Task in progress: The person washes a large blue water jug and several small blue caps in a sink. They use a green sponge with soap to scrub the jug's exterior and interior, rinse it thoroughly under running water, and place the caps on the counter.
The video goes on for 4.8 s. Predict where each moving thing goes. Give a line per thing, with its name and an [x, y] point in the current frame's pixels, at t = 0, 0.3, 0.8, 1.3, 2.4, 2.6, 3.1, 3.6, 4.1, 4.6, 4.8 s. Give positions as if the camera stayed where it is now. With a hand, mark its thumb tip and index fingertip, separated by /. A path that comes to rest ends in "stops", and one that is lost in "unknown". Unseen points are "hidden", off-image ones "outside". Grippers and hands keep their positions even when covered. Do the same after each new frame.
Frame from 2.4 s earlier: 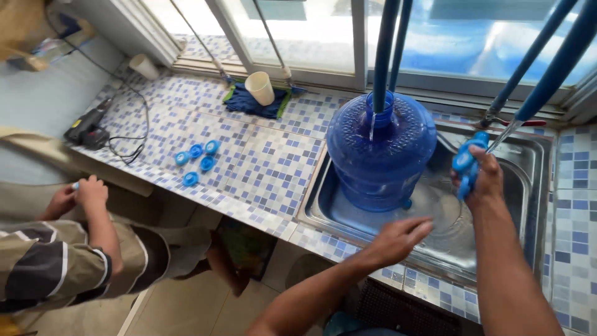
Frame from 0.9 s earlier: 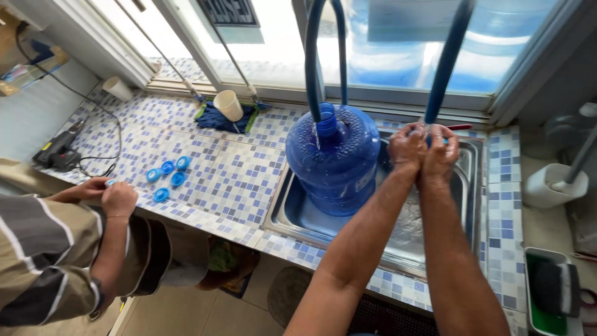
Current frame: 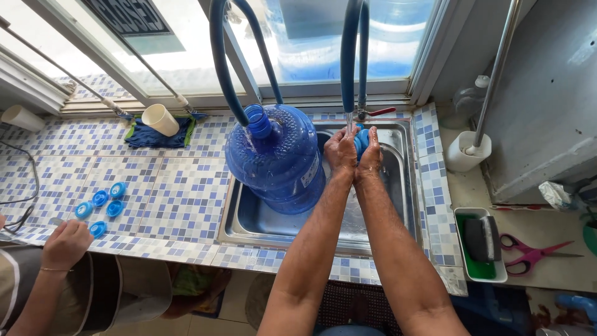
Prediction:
large blue water jug: [276, 159] [276, 159] [276, 159] [276, 159] [276, 159] [276, 159] [276, 159] [300, 177] [316, 183] [305, 181] [310, 185]
bunch of small blue caps: [361, 142] [347, 140] [379, 131] [356, 175] [135, 224] [134, 215] stops
left hand: [355, 138]/[361, 125] [357, 145]/[360, 138] [384, 116]/[385, 125] [348, 170]/[360, 179] [137, 237]/[122, 233] [177, 233]/[173, 224] [250, 175]/[223, 147] [310, 160]/[296, 148] [308, 145]/[290, 140] [285, 150]/[270, 146] [298, 154]/[282, 148]
right hand: [366, 120]/[361, 133] [341, 129]/[345, 133] [388, 126]/[383, 127] [346, 163]/[351, 159] [182, 210]/[194, 206] [202, 225]/[206, 227] [343, 240]/[341, 240] [497, 270]/[524, 266] [479, 254]/[499, 246] [490, 268]/[507, 270] [507, 275]/[508, 277]

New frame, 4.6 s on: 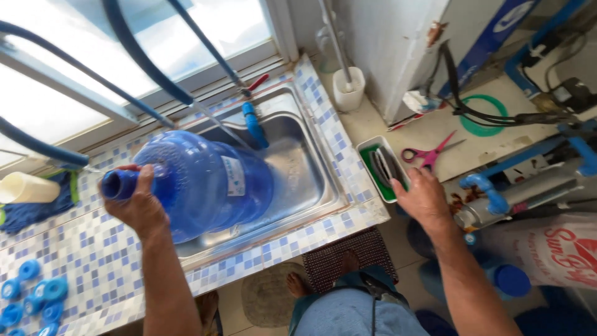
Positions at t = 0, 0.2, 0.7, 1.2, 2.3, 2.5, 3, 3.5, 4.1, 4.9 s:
large blue water jug: [198, 184] [201, 186] [199, 188] [197, 190] [200, 190] [201, 190] [198, 190] [206, 191] [209, 192] [205, 191]
white tray of green soap: [383, 169] [383, 168] [306, 145] [246, 136] [256, 145] [262, 147] [357, 147] [378, 155] stops
dark green sponge: [385, 166] [385, 166] [312, 137] [253, 127] [263, 136] [269, 139] [361, 141] [382, 149] [377, 148] [379, 141]
left hand: [148, 166]/[126, 169] [160, 164]/[136, 166] [162, 168]/[139, 166] [167, 172]/[140, 169] [166, 172]/[140, 170] [169, 171]/[144, 173] [168, 168]/[148, 167] [171, 166]/[150, 164] [178, 170]/[157, 169] [170, 167]/[147, 165]
right hand: [395, 181]/[410, 175] [411, 180]/[413, 182] [343, 153]/[343, 158] [278, 141]/[276, 140] [286, 149]/[284, 149] [296, 150]/[293, 151] [390, 161]/[388, 160] [409, 169]/[406, 169] [376, 157]/[389, 152] [398, 140]/[380, 136]

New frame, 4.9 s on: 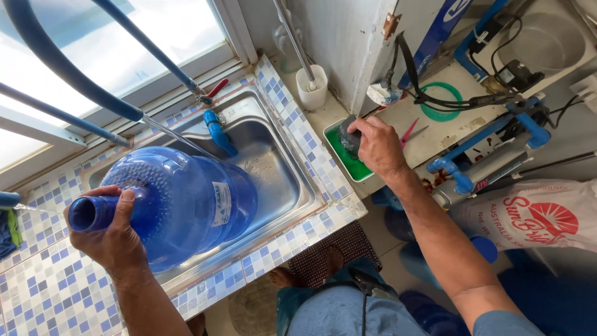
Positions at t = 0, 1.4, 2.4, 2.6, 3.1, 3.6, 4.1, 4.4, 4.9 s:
large blue water jug: [173, 207] [173, 205] [172, 207] [170, 206] [166, 209] [165, 199] [138, 202] [140, 195] [154, 185]
dark green sponge: [350, 134] [345, 149] [341, 138] [342, 137] [348, 134] [211, 151] [163, 156] [167, 186] [162, 192]
left hand: [127, 187]/[99, 188] [129, 187]/[103, 189] [126, 187]/[99, 187] [127, 186]/[100, 187] [105, 194]/[93, 192] [132, 151]/[112, 163] [127, 148]/[112, 157] [123, 137]/[109, 150] [123, 142]/[105, 151]
right hand: [368, 131]/[350, 129] [358, 170]/[338, 135] [351, 146]/[348, 123] [356, 144]/[350, 132] [346, 142]/[353, 129] [203, 163]/[196, 134] [134, 156]/[135, 140] [148, 192]/[134, 164] [149, 201]/[135, 175]

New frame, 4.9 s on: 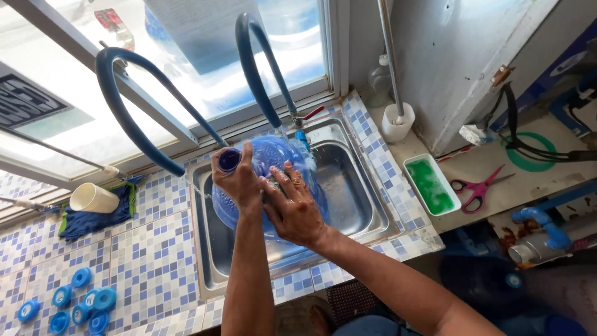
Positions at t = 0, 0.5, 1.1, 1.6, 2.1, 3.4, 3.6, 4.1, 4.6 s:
large blue water jug: [269, 187] [268, 195] [275, 196] [279, 198] [277, 199] [271, 188] [272, 189] [265, 189] [238, 214]
dark green sponge: [276, 193] [282, 176] [291, 176] [298, 166] [296, 153] [290, 159] [285, 145] [290, 149] [297, 188]
left hand: [255, 149]/[242, 154] [267, 151]/[248, 154] [280, 156]/[256, 152] [288, 163]/[276, 155] [288, 158]/[268, 150] [283, 150]/[259, 145] [286, 154]/[268, 151] [256, 160]/[240, 163] [164, 206]/[152, 231]
right hand: [265, 199]/[261, 176] [267, 179]/[266, 161] [278, 178]/[271, 158] [286, 167]/[278, 153] [280, 156]/[276, 148] [279, 160]/[272, 145] [273, 149]/[275, 144] [278, 153]/[273, 145] [288, 181]/[286, 172]

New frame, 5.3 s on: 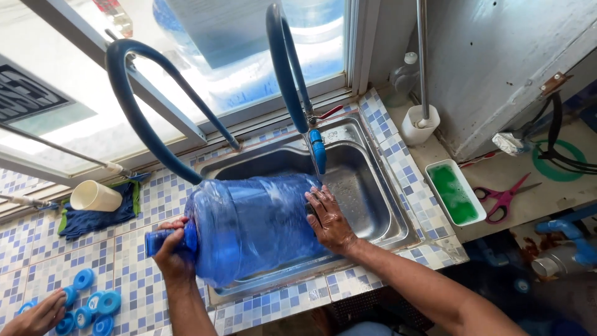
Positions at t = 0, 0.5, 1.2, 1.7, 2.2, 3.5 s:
large blue water jug: [254, 227] [255, 231] [252, 216] [271, 216] [286, 213] [251, 214]
dark green sponge: [316, 209] [254, 201] [287, 207] [292, 229] [303, 181] [280, 216]
left hand: [182, 236]/[175, 229] [182, 237]/[174, 230] [189, 212]/[166, 223] [231, 203]/[218, 198] [284, 177]/[262, 178] [198, 196]/[172, 214]
right hand: [309, 212]/[305, 193] [244, 195]/[242, 189] [274, 202]/[275, 185] [288, 227]/[288, 198] [285, 180]/[280, 166] [271, 220]/[273, 195]

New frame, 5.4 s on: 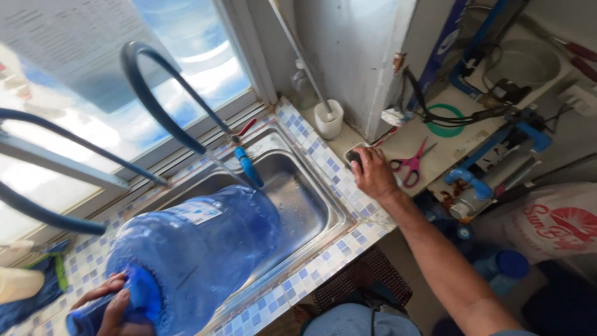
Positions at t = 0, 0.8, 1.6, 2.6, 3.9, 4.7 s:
large blue water jug: hidden [283, 188] [204, 215] [190, 205] [187, 239] [204, 231]
dark green sponge: [355, 158] hidden [368, 175] stops
right hand: [353, 161]/[353, 149] [343, 152]/[322, 154] [213, 175]/[234, 161] [252, 128]/[259, 124] [222, 165]/[218, 169] [217, 151]/[223, 153]

